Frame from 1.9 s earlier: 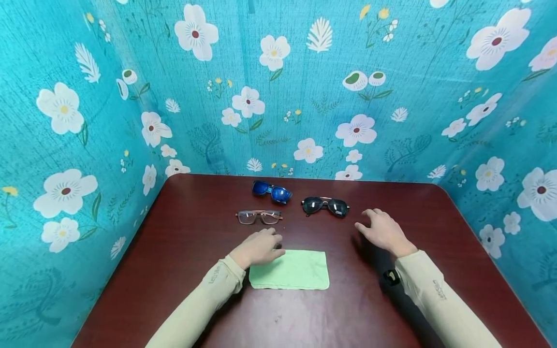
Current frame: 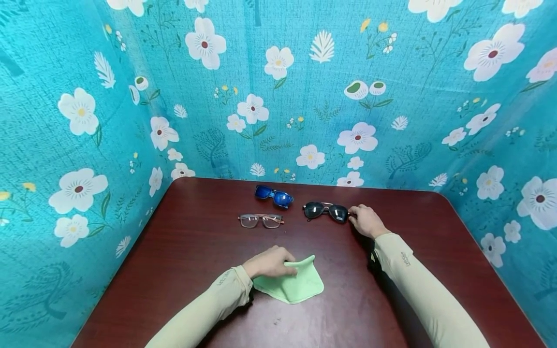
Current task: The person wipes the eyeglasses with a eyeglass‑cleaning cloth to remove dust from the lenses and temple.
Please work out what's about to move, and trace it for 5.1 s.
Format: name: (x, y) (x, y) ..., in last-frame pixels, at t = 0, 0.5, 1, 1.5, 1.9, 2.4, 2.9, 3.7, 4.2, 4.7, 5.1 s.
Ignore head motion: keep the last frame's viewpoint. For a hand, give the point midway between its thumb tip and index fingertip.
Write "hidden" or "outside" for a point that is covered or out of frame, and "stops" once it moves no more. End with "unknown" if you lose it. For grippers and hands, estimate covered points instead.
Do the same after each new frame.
light green cleaning cloth: (294, 281) (287, 275) (278, 270) (277, 269) (281, 262) (273, 242) (273, 204) (305, 218) (304, 220) (300, 216) (301, 216)
black aviator sunglasses: (326, 211) (325, 211) (324, 210) (323, 213) (326, 214) (328, 218) (319, 219) stops
left hand: (297, 274) (292, 264) (285, 257) (283, 255) (286, 246) (274, 225) (277, 215) (314, 221) (309, 228) (313, 225) (320, 225)
right hand: (354, 216) (352, 216) (352, 212) (354, 214) (361, 216) (365, 219) (356, 222) (351, 222) (357, 216) stops

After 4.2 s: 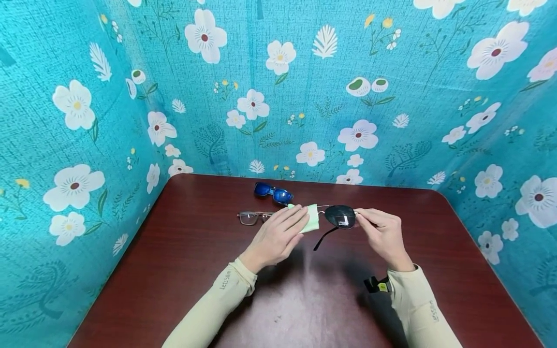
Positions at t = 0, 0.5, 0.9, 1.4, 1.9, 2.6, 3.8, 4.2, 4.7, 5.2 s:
light green cleaning cloth: (306, 218) (302, 214) (303, 215) (297, 216) (301, 219) (302, 219) (308, 215) (312, 228) (307, 219) (308, 219)
black aviator sunglasses: (323, 216) (322, 212) (320, 214) (327, 210) (321, 212) (314, 212) stops
left hand: (312, 226) (315, 223) (323, 224) (306, 222) (317, 219) (319, 204) (343, 223) (333, 211) (342, 221) (343, 232)
right hand: (359, 215) (359, 212) (356, 213) (365, 211) (356, 213) (348, 214) stops

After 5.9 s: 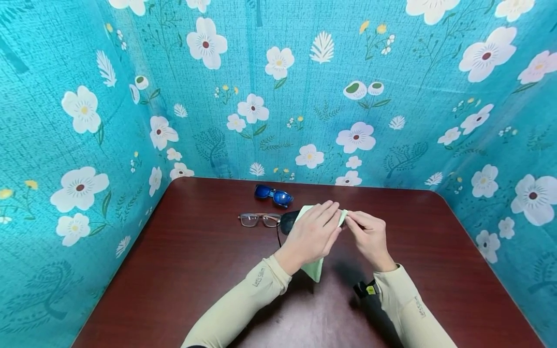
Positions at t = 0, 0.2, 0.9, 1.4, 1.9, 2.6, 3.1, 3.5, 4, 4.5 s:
light green cleaning cloth: (313, 234) (315, 233) (297, 246) (265, 229) (286, 222) (290, 231) (287, 227) (287, 227) (289, 228) (285, 232)
black aviator sunglasses: (312, 219) (312, 218) (329, 210) (335, 211) (331, 211) (329, 215) (327, 218) (327, 220) (329, 226) (331, 227)
left hand: (346, 221) (349, 230) (297, 230) (261, 210) (288, 204) (298, 216) (299, 218) (300, 220) (303, 224) (297, 230)
right hand: (349, 215) (349, 214) (366, 209) (371, 211) (366, 211) (365, 213) (360, 215) (349, 223) (343, 231) (342, 233)

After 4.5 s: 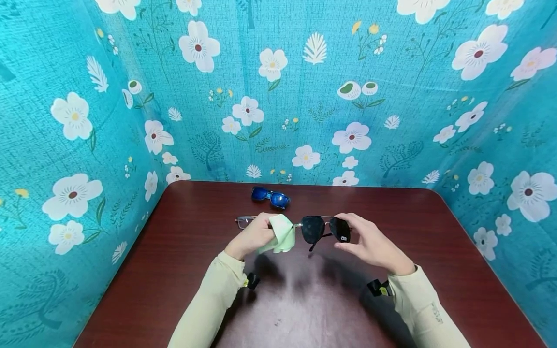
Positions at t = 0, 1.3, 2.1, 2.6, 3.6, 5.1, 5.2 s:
light green cleaning cloth: (281, 234) (276, 239) (294, 232) (281, 235) (269, 227) (280, 224) (280, 224)
black aviator sunglasses: (327, 228) (332, 229) (328, 231) (335, 228) (341, 221) (338, 228) (338, 228)
left hand: (293, 232) (288, 231) (301, 232) (296, 228) (282, 219) (290, 220) (291, 220)
right hand: (339, 234) (343, 235) (341, 237) (346, 234) (351, 227) (343, 228) (344, 229)

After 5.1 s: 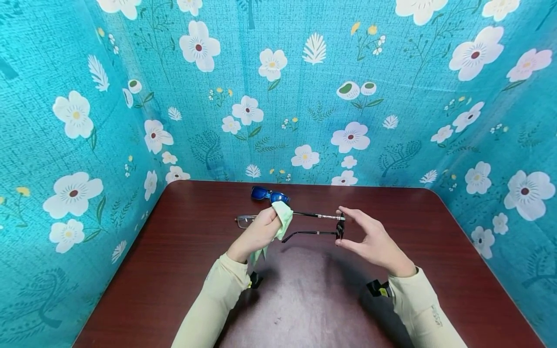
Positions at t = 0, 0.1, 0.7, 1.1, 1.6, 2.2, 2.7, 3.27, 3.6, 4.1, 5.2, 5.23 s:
light green cleaning cloth: (280, 222) (280, 222) (281, 225) (273, 230) (266, 232) (274, 223) (309, 234) (304, 231) (296, 227) (282, 224) (296, 226) (295, 226)
black aviator sunglasses: (338, 226) (338, 226) (338, 231) (343, 228) (343, 234) (340, 238) (331, 238) (332, 232) (336, 230) (341, 227) (335, 227) (334, 227)
left hand: (290, 218) (291, 219) (291, 222) (284, 224) (277, 219) (289, 210) (319, 235) (311, 234) (304, 230) (289, 225) (302, 228) (301, 228)
right hand: (343, 227) (343, 227) (341, 233) (347, 230) (352, 230) (343, 238) (335, 238) (339, 233) (344, 230) (351, 228) (343, 227) (343, 227)

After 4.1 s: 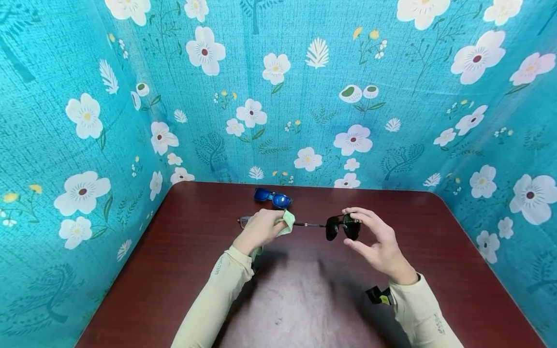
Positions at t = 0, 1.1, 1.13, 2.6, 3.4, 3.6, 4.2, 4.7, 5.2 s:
light green cleaning cloth: (284, 224) (298, 227) (297, 227) (270, 215) (272, 207) (270, 207) (268, 206) (249, 209) (260, 211)
black aviator sunglasses: (342, 227) (335, 227) (335, 227) (337, 203) (331, 215) (332, 224) (328, 222) (337, 242) (333, 252)
left hand: (291, 225) (304, 229) (303, 229) (274, 207) (276, 208) (274, 209) (272, 206) (254, 203) (267, 204)
right hand: (352, 228) (343, 227) (343, 227) (358, 215) (358, 218) (361, 216) (362, 215) (363, 217) (354, 222)

